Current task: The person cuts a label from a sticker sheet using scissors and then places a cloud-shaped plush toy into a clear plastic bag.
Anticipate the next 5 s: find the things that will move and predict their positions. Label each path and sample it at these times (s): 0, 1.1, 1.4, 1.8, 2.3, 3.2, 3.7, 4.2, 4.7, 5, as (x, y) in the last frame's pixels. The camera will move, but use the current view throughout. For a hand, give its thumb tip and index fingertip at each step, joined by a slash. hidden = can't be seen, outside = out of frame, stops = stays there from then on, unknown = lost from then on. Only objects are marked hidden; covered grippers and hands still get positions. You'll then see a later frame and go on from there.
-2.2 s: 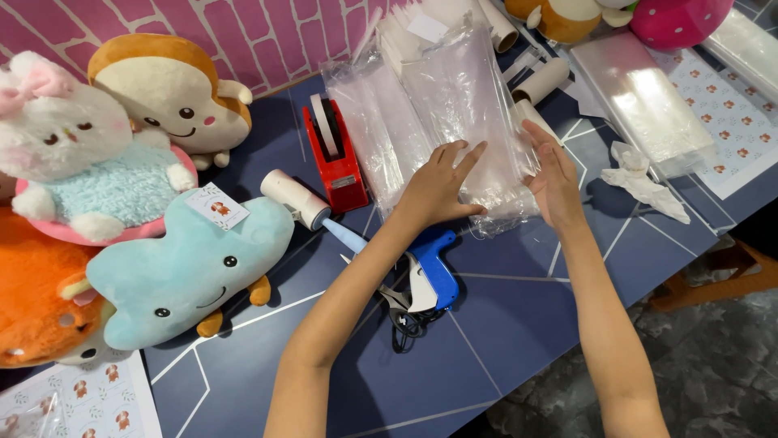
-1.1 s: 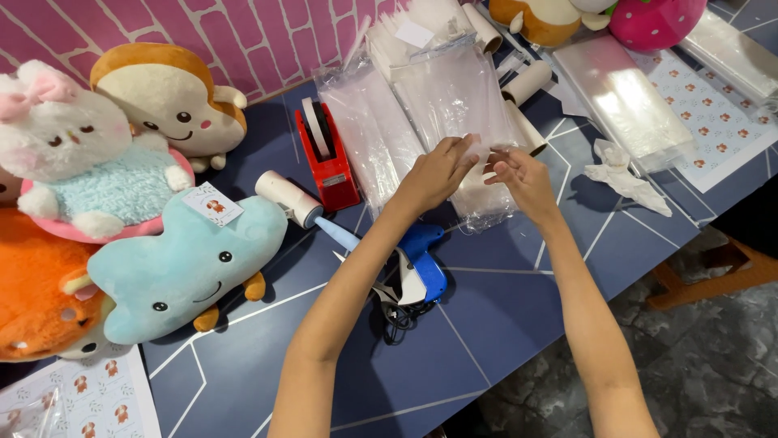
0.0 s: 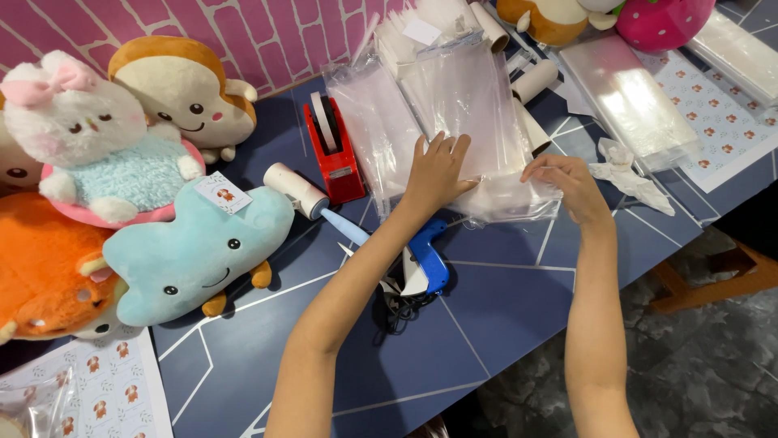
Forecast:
clear plastic zip bag: (480, 136) (290, 274) (247, 293) (231, 302) (196, 357) (253, 346) (248, 346) (245, 379) (190, 369) (209, 359)
left hand: (478, 181)/(468, 143) (160, 308)/(210, 263) (163, 347)/(148, 296) (120, 360)/(115, 343) outside/(126, 345) (167, 363)/(187, 351) (71, 372)/(101, 355) (75, 381)/(91, 363) (18, 405)/(28, 396) (37, 386)/(40, 402)
right hand: (534, 169)/(524, 174) (356, 204)/(362, 217) (323, 210)/(339, 251) (330, 214)/(333, 239) (294, 284)/(271, 256) (311, 248)/(310, 247) (350, 227)/(361, 227) (325, 249)/(324, 245) (282, 336)/(323, 310) (312, 296)/(336, 299)

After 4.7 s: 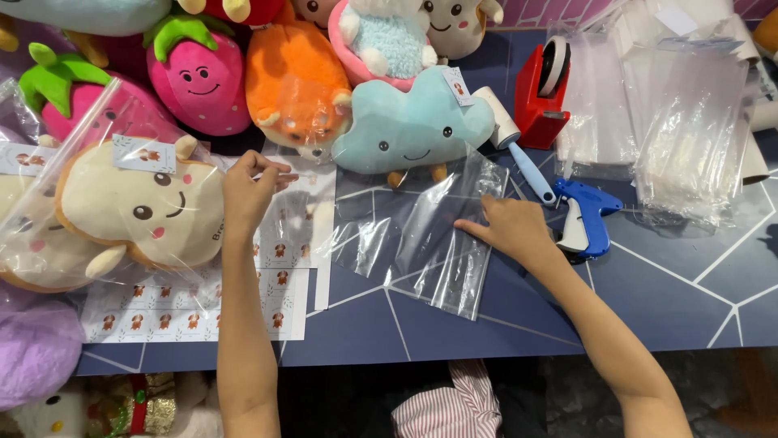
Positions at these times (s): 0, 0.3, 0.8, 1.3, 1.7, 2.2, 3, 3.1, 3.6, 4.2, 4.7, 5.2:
clear plastic zip bag: (383, 213) (394, 214) (403, 214) (430, 178) (431, 132) (432, 125) (458, 241) (460, 240) (476, 207) (453, 112) (435, 134) (447, 138)
left hand: (272, 174)/(279, 171) (288, 167)/(282, 180) (281, 166)/(280, 159) (279, 156)/(287, 153) (262, 147)/(262, 144) (266, 149)/(260, 165) (394, 235)/(392, 205) (405, 247)/(397, 205) (365, 228)/(372, 199) (336, 194)/(340, 131) (344, 173)/(356, 166) (366, 154)/(385, 142)
right hand: (455, 225)/(492, 222) (483, 208)/(499, 221) (517, 205)/(523, 217) (592, 150)/(585, 157) (623, 126)/(614, 126) (609, 126)/(614, 121) (582, 159)/(578, 124) (578, 153)/(576, 117) (633, 116)/(639, 94) (608, 14)/outside (487, 209)/(481, 220) (478, 186)/(474, 186)

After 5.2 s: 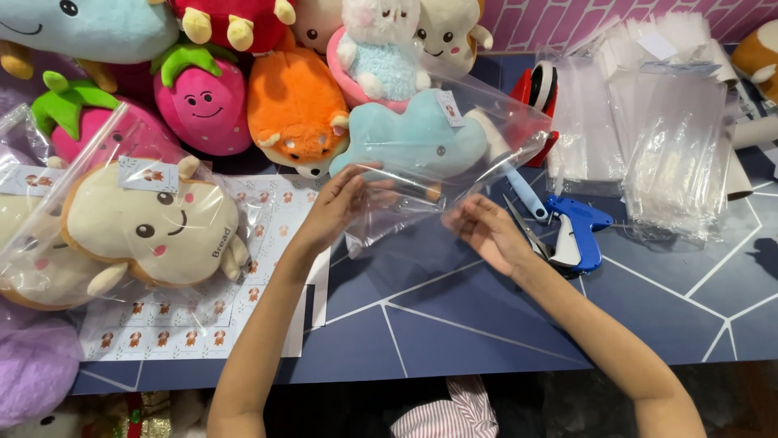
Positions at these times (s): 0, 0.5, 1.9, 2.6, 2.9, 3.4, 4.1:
light blue cloud plush toy: (410, 144) (410, 144) (427, 236) (429, 242) (429, 238) (472, 279) (468, 286)
left hand: (360, 174)/(378, 162) (352, 160)/(343, 125) (343, 153)/(350, 132) (377, 220)/(345, 163) (387, 225)/(350, 166) (381, 197)/(332, 154) (377, 176)/(340, 148)
right hand: (469, 204)/(465, 204) (517, 158)/(501, 157) (474, 185)/(469, 181) (478, 252)/(466, 241) (443, 239)/(454, 230) (494, 268)/(490, 257) (491, 270)/(462, 260)

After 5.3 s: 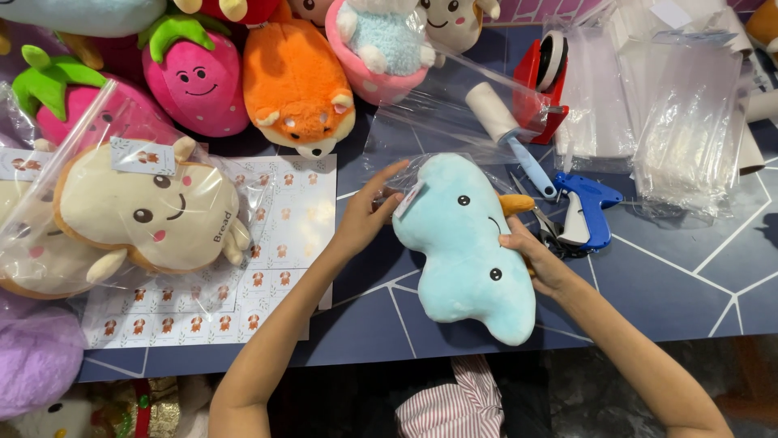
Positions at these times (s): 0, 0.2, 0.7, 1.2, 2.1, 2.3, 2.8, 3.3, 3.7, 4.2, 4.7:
clear plastic zip bag: (452, 128) (453, 132) (447, 127) (445, 128) (445, 129) (447, 130) (444, 130) (442, 130) (455, 134) (459, 149) (459, 152)
light blue cloud plush toy: (464, 246) (465, 252) (464, 238) (480, 228) (457, 233) (453, 230) (449, 232) (448, 225) (439, 218) (439, 214) (432, 213)
left hand: (402, 195)/(404, 161) (401, 213)/(397, 168) (392, 180)/(406, 167) (385, 199)/(391, 153) (384, 237)/(400, 190) (390, 240)/(400, 180) (412, 233)/(438, 197) (414, 213)/(429, 196) (407, 206)/(424, 189) (417, 216)/(430, 199) (387, 205)/(413, 177)
right hand: (500, 235)/(482, 214) (498, 236)/(479, 221) (488, 214)/(477, 196) (517, 214)/(503, 216) (487, 215)/(487, 199) (479, 210)/(487, 191) (499, 196)/(494, 181) (504, 177)/(502, 174) (512, 209)/(509, 204) (480, 275)/(492, 214) (449, 299)/(450, 236)

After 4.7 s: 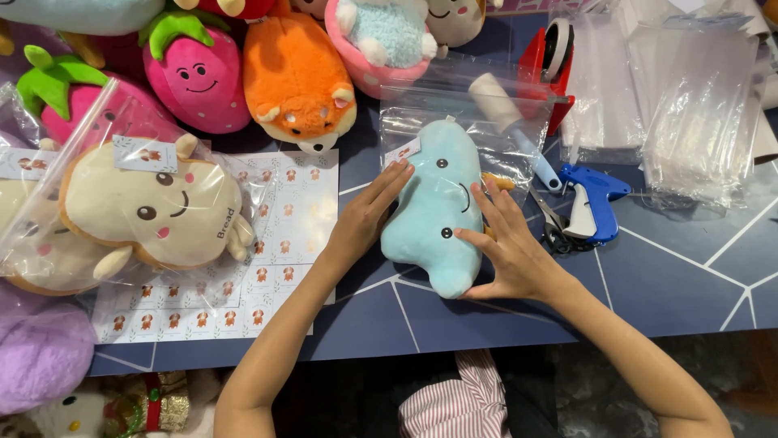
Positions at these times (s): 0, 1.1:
left hand: (389, 199)/(414, 170) (405, 205)/(387, 173)
right hand: (453, 292)/(453, 229) (466, 275)/(460, 229)

